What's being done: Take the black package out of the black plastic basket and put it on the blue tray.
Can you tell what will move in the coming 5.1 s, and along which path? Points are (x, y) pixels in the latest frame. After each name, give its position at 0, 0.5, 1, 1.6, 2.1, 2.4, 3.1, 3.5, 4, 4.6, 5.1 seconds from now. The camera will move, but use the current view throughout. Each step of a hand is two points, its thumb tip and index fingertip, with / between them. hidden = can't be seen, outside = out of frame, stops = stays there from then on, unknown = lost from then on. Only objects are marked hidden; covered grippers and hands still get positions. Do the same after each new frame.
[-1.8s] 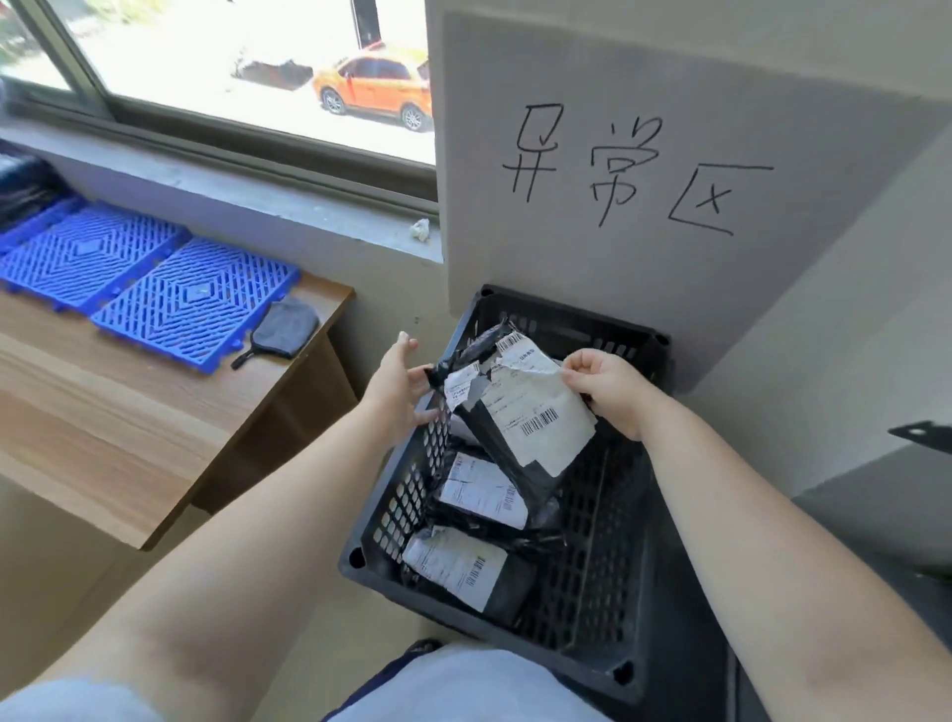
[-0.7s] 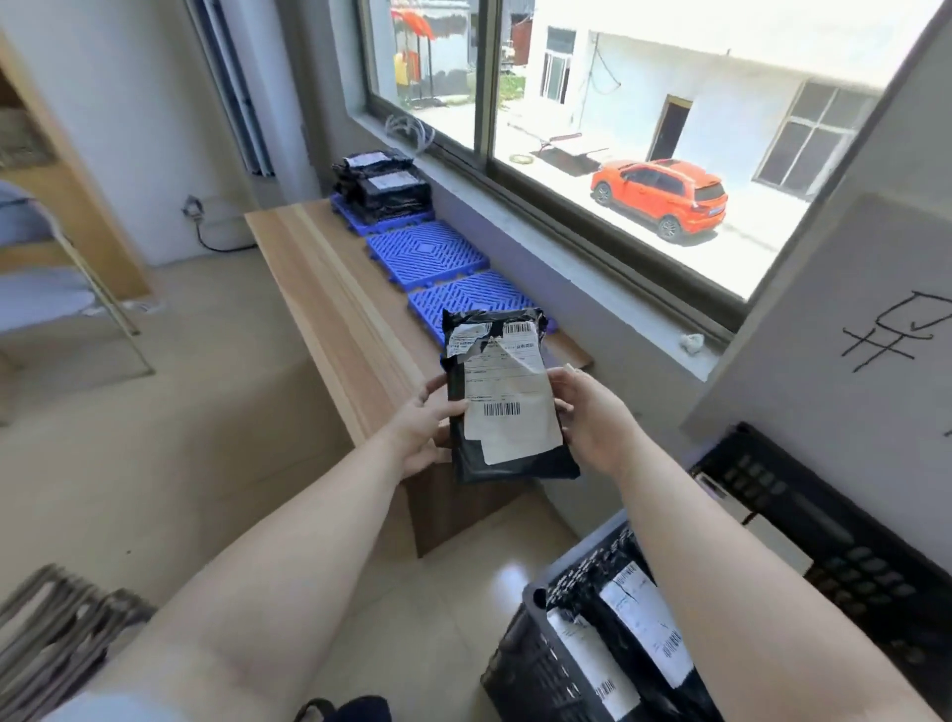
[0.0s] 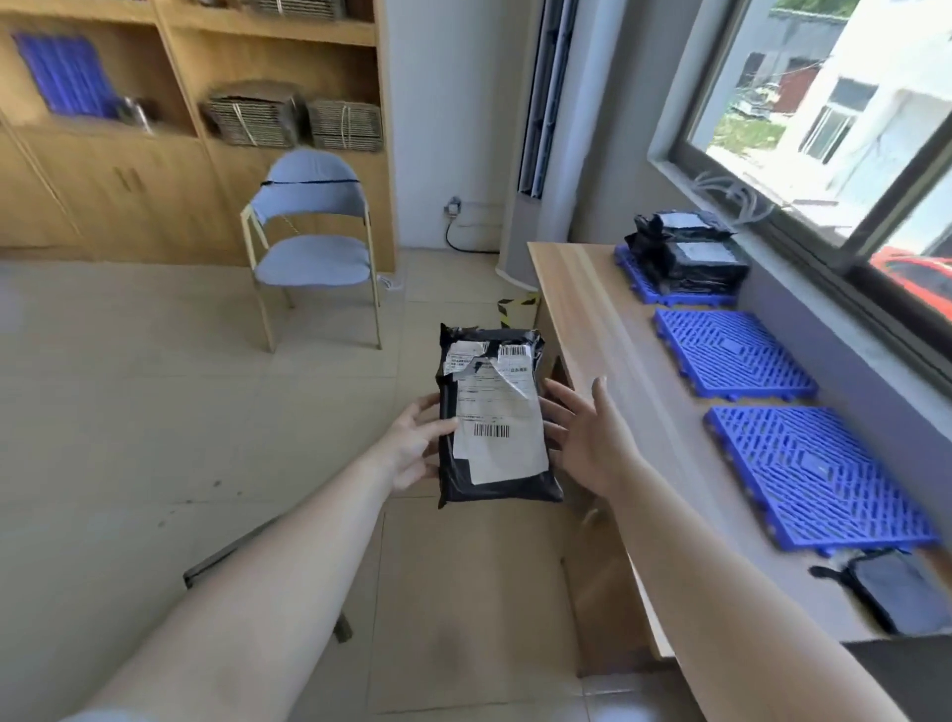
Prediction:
black package with torn white label: (495, 415) (460, 300) (461, 212) (508, 176) (626, 187) (693, 207) (709, 248) (708, 253) (708, 253) (708, 253) hidden
left hand: (458, 428)/(451, 399) (409, 269)/(432, 288) (413, 185)/(438, 206) (477, 147)/(495, 166) (608, 151)/(621, 170) (680, 171)/(686, 184) (703, 211)/(716, 213) (691, 226)/(708, 221) (697, 221)/(714, 221) (686, 254)/(721, 251) (601, 344)/(646, 352)
right hand: (593, 375)/(537, 385) (518, 260)/(472, 280) (516, 179)/(484, 193) (554, 153)/(530, 163) (673, 168)/(649, 172) (739, 189)/(719, 194) (728, 223)/(748, 234) (695, 220)/(718, 230) (698, 225)/(722, 229) (678, 266)/(717, 268) (585, 344)/(616, 360)

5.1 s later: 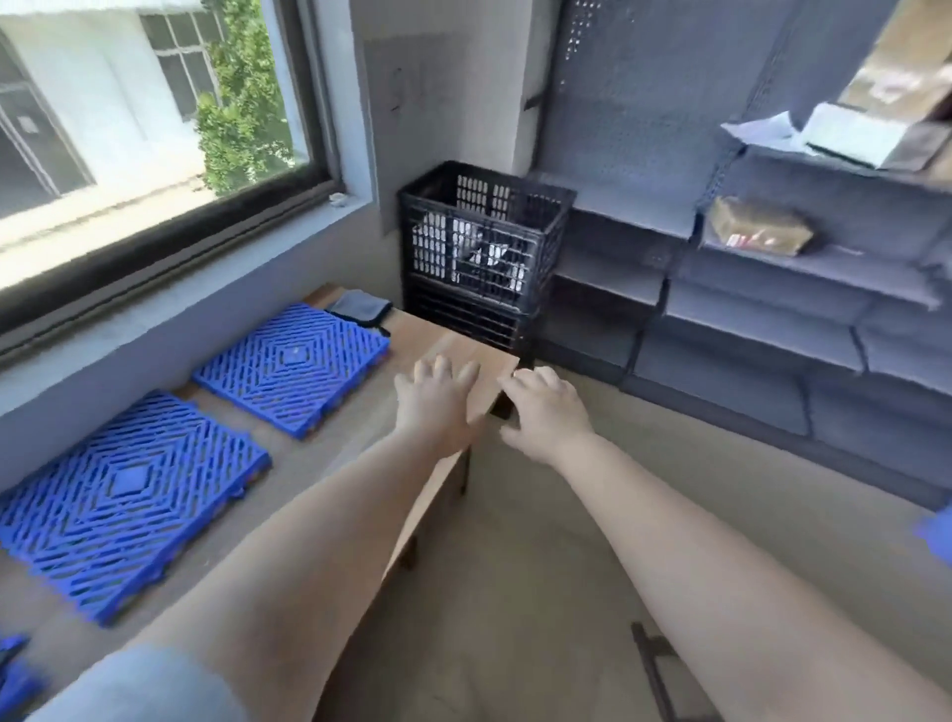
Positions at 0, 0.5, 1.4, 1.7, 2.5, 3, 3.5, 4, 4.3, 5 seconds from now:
black package with creased white label: hidden hidden (497, 244) (497, 244) (497, 244) (493, 252) (503, 241) (501, 211) (486, 181) (497, 200)
left hand: (486, 411)/(470, 361) (619, 361)/(609, 327) (557, 217)/(546, 203) (543, 212)/(530, 203) (504, 237)/(484, 243) (493, 252)/(503, 264) (494, 251)/(499, 256) (486, 216)/(489, 220) (465, 176)/(464, 183) (509, 196)/(484, 202)
right hand: (499, 425)/(500, 378) (633, 370)/(641, 336) (573, 214)/(569, 198) (555, 204)/(546, 193) (502, 235)/(483, 234) (477, 231)/(474, 246) (470, 210)/(482, 234) (474, 168)/(487, 199) (473, 131)/(469, 164) (458, 138)/(468, 177)

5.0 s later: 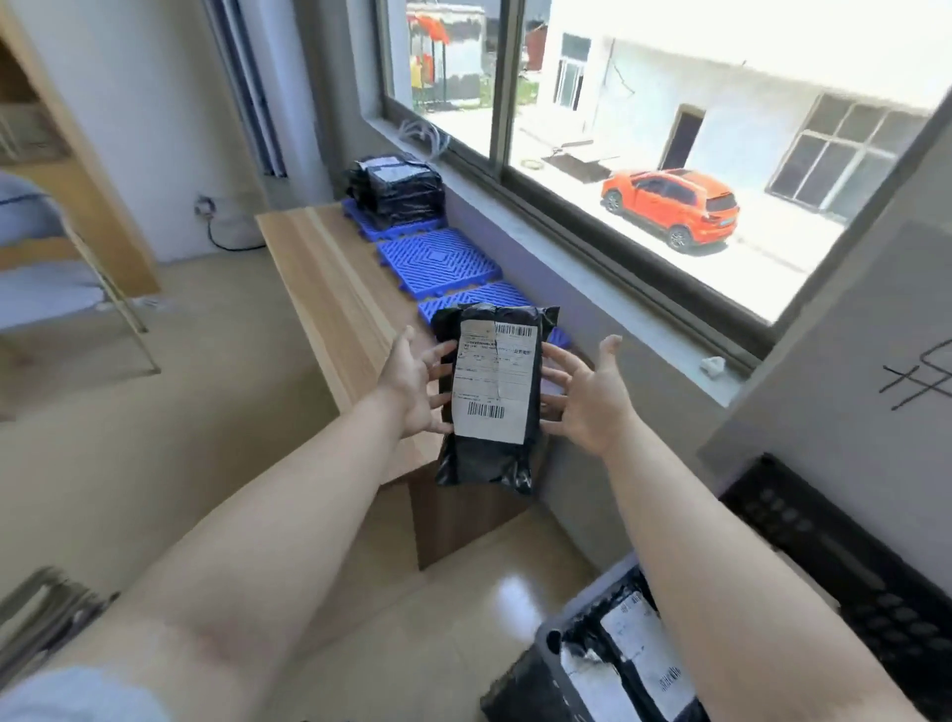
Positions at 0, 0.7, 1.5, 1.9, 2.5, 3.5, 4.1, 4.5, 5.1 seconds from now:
black package with creased white label: (492, 395) (115, 330) (100, 184) (159, 136) (307, 107) (382, 151) (386, 155) (386, 155) hidden
left hand: (411, 327)/(462, 346) (11, 294)/(75, 298) (24, 154)/(69, 166) (110, 107)/(145, 120) (287, 75)/(308, 97) (382, 143)/(396, 139) (380, 152)/(396, 150) (361, 176)/(380, 173) (211, 268)/(233, 262)
right hand: (611, 334)/(533, 351) (187, 248)/(145, 282) (146, 134)/(115, 153) (202, 103)/(180, 119) (342, 92)/(332, 100) (384, 149)/(401, 151) (382, 158)/(402, 157) (361, 181)/(381, 177) (191, 271)/(201, 274)

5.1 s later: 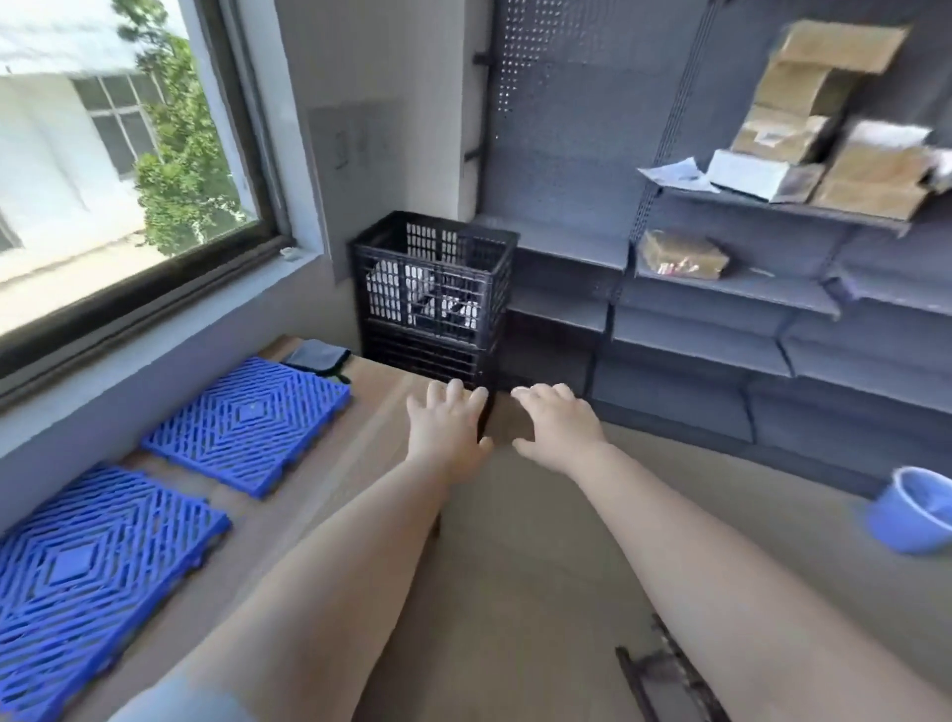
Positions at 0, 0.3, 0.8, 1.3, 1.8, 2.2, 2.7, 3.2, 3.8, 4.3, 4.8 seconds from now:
left hand: (491, 436)/(478, 390) (555, 409)/(549, 375) (553, 321)/(546, 299) (544, 261)/(532, 244) (487, 246)/(471, 230) (474, 262)/(453, 250) (469, 279)/(445, 282) (444, 296)/(452, 303) (447, 306)/(452, 313) stops
right hand: (513, 442)/(515, 395) (576, 428)/(584, 385) (572, 322)/(587, 301) (569, 264)/(566, 246) (512, 237)/(503, 222) (481, 257)/(466, 245) (459, 275)/(441, 272) (438, 274)/(434, 282) (425, 278)/(429, 296) (420, 268)/(432, 291) (425, 275)/(433, 292)

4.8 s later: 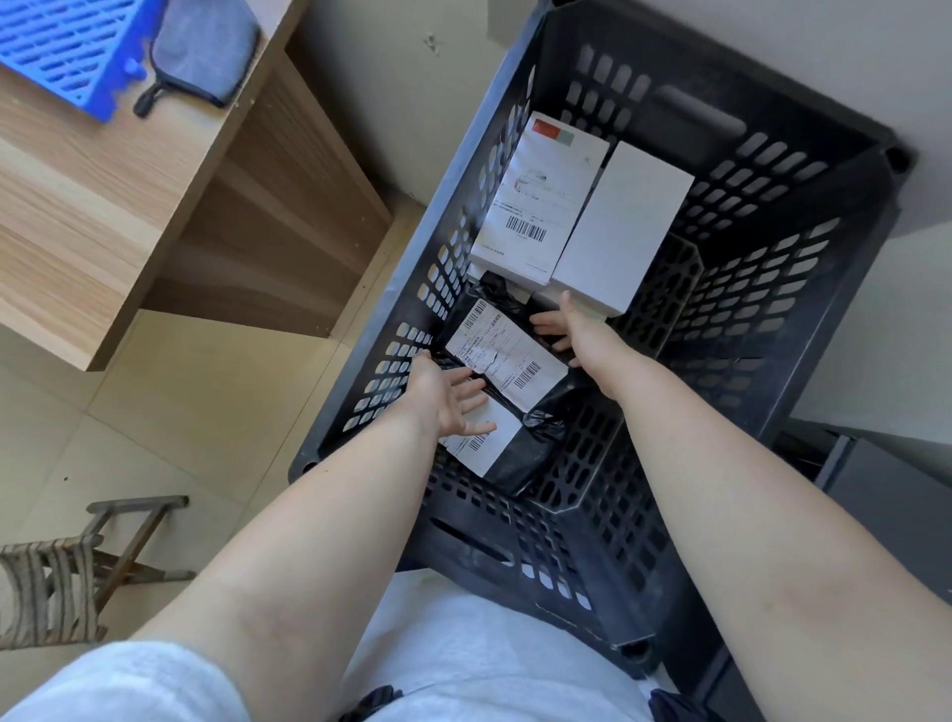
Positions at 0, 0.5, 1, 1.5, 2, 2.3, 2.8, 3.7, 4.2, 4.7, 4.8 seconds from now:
black package with cracked white label: (509, 360) (505, 361) (531, 370) (558, 384) (575, 303) (224, 113) outside outside outside outside outside
left hand: (428, 353)/(475, 375) (425, 352)/(470, 371) (442, 339)/(475, 362) (449, 326)/(499, 328) (401, 179)/(505, 208) outside outside outside outside outside outside
right hand: (562, 294)/(530, 318) (533, 344)/(534, 337) (571, 334)/(572, 333) (689, 302)/(596, 335) (871, 224)/(639, 224) outside unknown

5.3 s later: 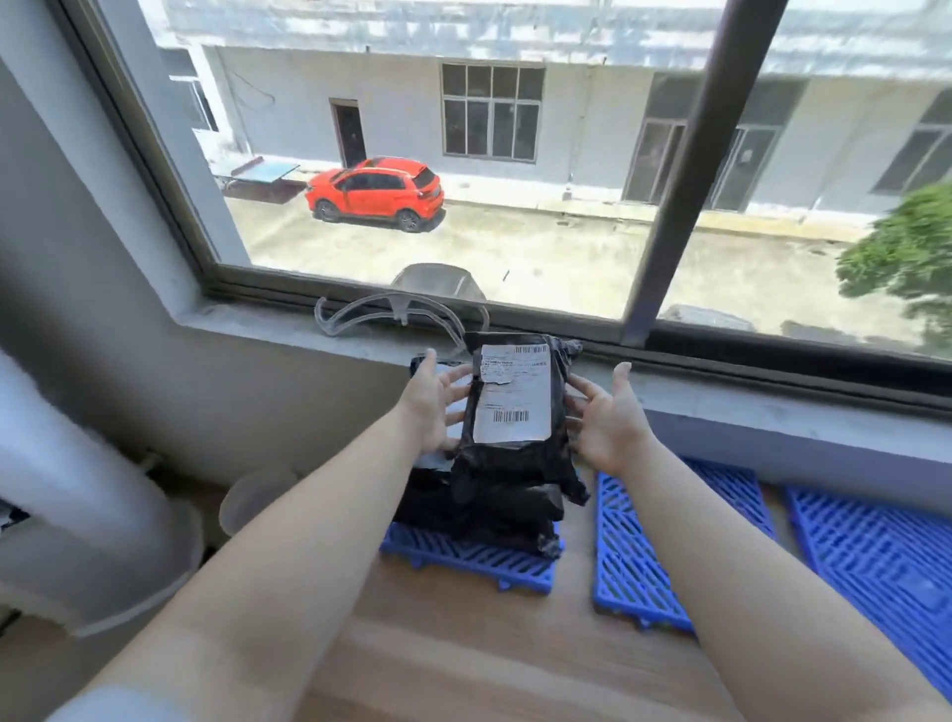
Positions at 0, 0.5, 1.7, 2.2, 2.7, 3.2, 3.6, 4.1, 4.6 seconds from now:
left hand: (434, 352)/(482, 375) (458, 349)/(491, 377) (692, 555)/(724, 490) outside unknown
right hand: (619, 361)/(552, 379) (605, 380)/(572, 398) (717, 592)/(768, 525) unknown

